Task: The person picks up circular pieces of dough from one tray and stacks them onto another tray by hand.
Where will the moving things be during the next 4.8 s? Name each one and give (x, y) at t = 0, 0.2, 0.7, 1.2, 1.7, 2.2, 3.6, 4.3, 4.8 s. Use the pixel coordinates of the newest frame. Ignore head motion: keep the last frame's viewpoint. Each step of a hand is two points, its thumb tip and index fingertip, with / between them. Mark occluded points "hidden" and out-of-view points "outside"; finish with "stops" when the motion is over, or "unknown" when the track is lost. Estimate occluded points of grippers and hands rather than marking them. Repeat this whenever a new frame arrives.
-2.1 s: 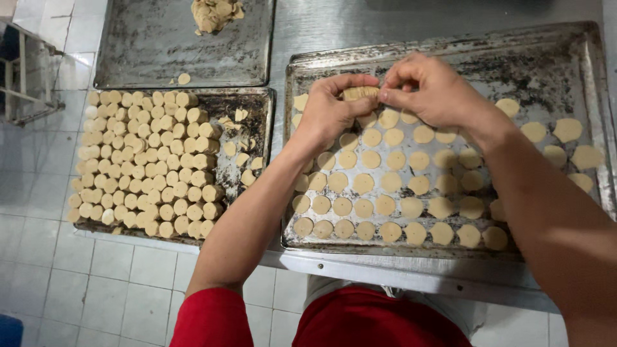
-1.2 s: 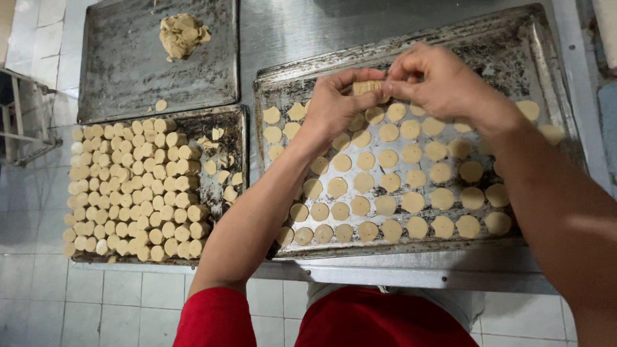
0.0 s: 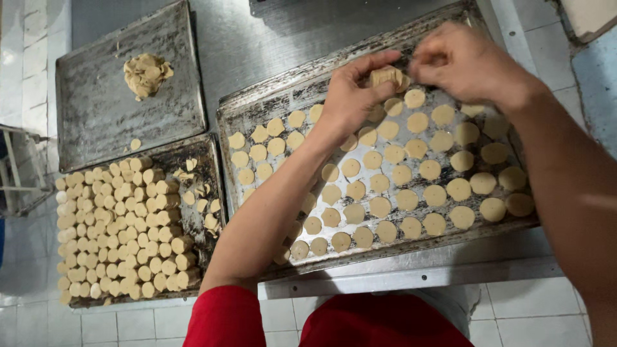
stack of dough rounds: (386, 78) (394, 72) (411, 65) (416, 68) (410, 92) (435, 83) (195, 130) (220, 123) (249, 113)
left hand: (397, 85)/(398, 57) (407, 79)/(408, 59) (420, 74)/(421, 52) (426, 71)/(428, 54) (418, 104)/(418, 82) (444, 93)/(444, 71) (197, 138)/(194, 123) (223, 127)/(221, 113) (246, 120)/(240, 116)
right hand: (412, 75)/(420, 67) (420, 74)/(426, 65) (428, 64)/(433, 59) (443, 67)/(458, 56) (432, 99)/(450, 91) (473, 79)/(497, 68) (195, 135)/(201, 130) (235, 116)/(243, 112) (245, 112)/(254, 109)

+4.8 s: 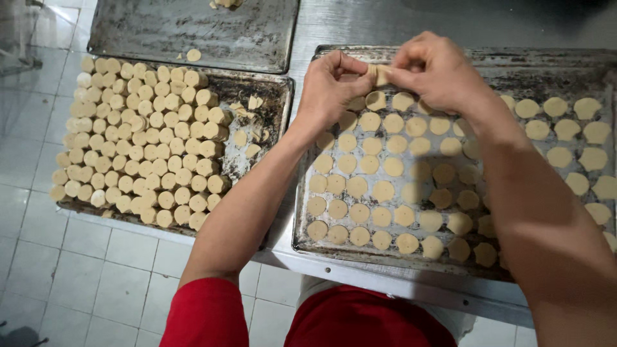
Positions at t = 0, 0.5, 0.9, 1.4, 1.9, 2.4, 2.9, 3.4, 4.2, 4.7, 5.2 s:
stack of dough rounds: (376, 74) (417, 75) (456, 80) hidden hidden hidden hidden hidden hidden hidden hidden
stack of dough rounds: hidden hidden hidden hidden hidden (240, 69) (490, 63) (509, 66) (536, 69) (556, 72) (584, 73)
left hand: (369, 81)/(362, 73) (411, 82)/(405, 84) (445, 81)/(445, 80) (471, 87)/(468, 90) (230, 77)/(229, 74) (250, 63)/(242, 43) (497, 76)/(498, 48) (518, 79)/(519, 59) (545, 80)/(546, 58) (562, 86)/(563, 65) (595, 82)/(591, 62)
right hand: (383, 72)/(390, 72) (420, 75)/(424, 75) (466, 78)/(470, 79) (498, 73)/(516, 74) (456, 87)/(475, 85) (477, 84)/(486, 79) (508, 73)/(506, 69) (535, 82)/(541, 77) (558, 80)/(563, 74) (586, 79)/(590, 77) (612, 70)/(613, 69)

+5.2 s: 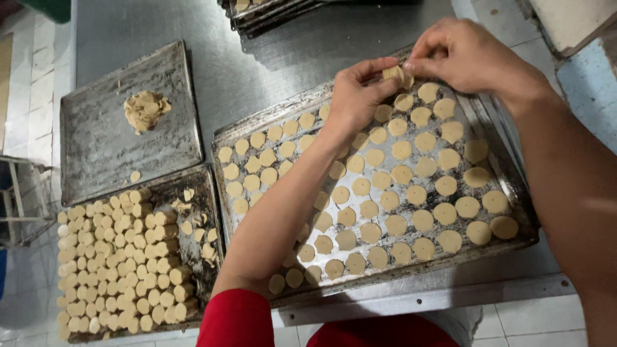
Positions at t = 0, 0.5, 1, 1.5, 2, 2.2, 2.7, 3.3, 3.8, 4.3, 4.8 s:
metal baking tray with rows of dough rounds: (366, 178) (366, 178) (376, 170) (383, 172) (365, 49) outside outside hidden hidden hidden hidden
stack of dough rounds: (393, 74) (299, 118) (222, 233) (192, 240) (158, 225) (177, 239) (192, 266) (233, 298) (225, 316) (254, 307) (279, 301)
left hand: (401, 79)/(397, 63) (304, 136)/(301, 108) (229, 237)/(218, 223) (196, 246)/(188, 232) (165, 236)/(154, 218) (184, 248)/(175, 229) (197, 275)/(184, 260) (238, 310)/(224, 295) (230, 329)/(226, 326) (256, 321)/(255, 318) (282, 317)/(282, 315)
right hand: (397, 69)/(403, 66) (493, 134)/(507, 128) (537, 185)/(551, 185) (543, 174)/(563, 165) (516, 93)/(541, 67) outside outside (251, 301)/(253, 288) (247, 309)/(251, 299) (274, 307)/(278, 296) (302, 300)/(308, 292)

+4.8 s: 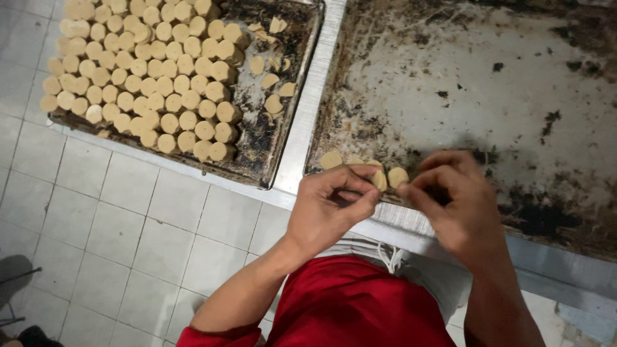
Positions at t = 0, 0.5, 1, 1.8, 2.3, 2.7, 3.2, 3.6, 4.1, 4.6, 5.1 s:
stack of dough rounds: (379, 179) (433, 191) hidden hidden hidden hidden hidden hidden hidden hidden hidden
stack of dough rounds: hidden hidden hidden hidden (268, 108) (435, 165) (469, 200) (503, 214) (563, 224) (615, 235) outside
left hand: (375, 197)/(373, 196) (420, 202)/(422, 198) (446, 206)/(452, 191) (233, 118)/(234, 111) (267, 125)/(271, 100) (446, 181)/(462, 150) (481, 221)/(496, 196) (517, 231)/(532, 209) (568, 244)/(593, 225) (615, 255)/outside outside
right hand: (402, 192)/(411, 188) (440, 205)/(446, 198) (492, 199)/(505, 200) (504, 192)/(519, 183) (503, 191)/(517, 182) (474, 195)/(478, 187) (518, 223)/(530, 217) (538, 236)/(545, 232) (596, 250)/(607, 249) outside outside

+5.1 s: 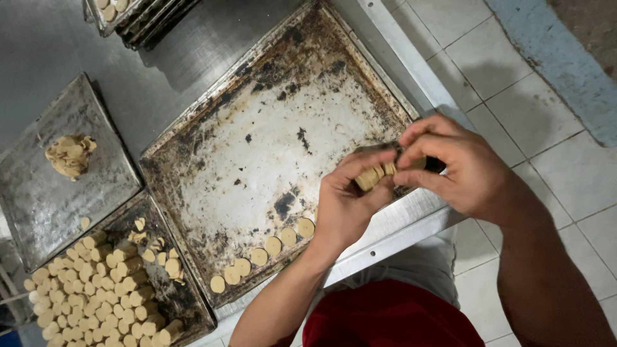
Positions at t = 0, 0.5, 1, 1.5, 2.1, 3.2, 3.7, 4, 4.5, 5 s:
stack of dough rounds: (374, 175) (344, 176) (311, 193) (278, 218) (257, 237) (214, 273) (197, 289) (183, 303) (169, 309) (157, 313)
left hand: (391, 180)/(390, 156) (361, 174)/(357, 172) (319, 203)/(314, 192) (291, 225)/(280, 203) (267, 233)/(268, 229) (223, 278)/(214, 261) (203, 292)/(196, 276) (190, 305)/(180, 289) (175, 315)/(165, 298) (163, 319)/(152, 303)
right hand: (405, 175)/(412, 164) (369, 169)/(377, 158) (340, 179)/(347, 164) (291, 216)/(295, 212) (283, 222)/(286, 216) (220, 269)/(232, 263) (226, 260)/(234, 251) (207, 269)/(216, 260) (189, 287)/(195, 280) (177, 295)/(180, 286)

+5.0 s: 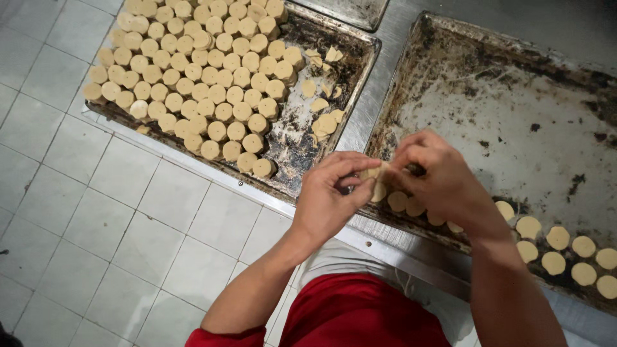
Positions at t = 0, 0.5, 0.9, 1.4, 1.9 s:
stack of dough rounds: (372, 173) (378, 143) (402, 146) (408, 135) (437, 153)
left hand: (373, 183)/(380, 161) (378, 156)/(372, 145) (397, 158)/(392, 156) (406, 150)/(404, 147) (429, 164)/(429, 164)
right hand: (388, 175)/(392, 170) (401, 146)/(408, 144) (418, 151)/(417, 157) (418, 154)/(424, 154) (449, 162)/(447, 162)

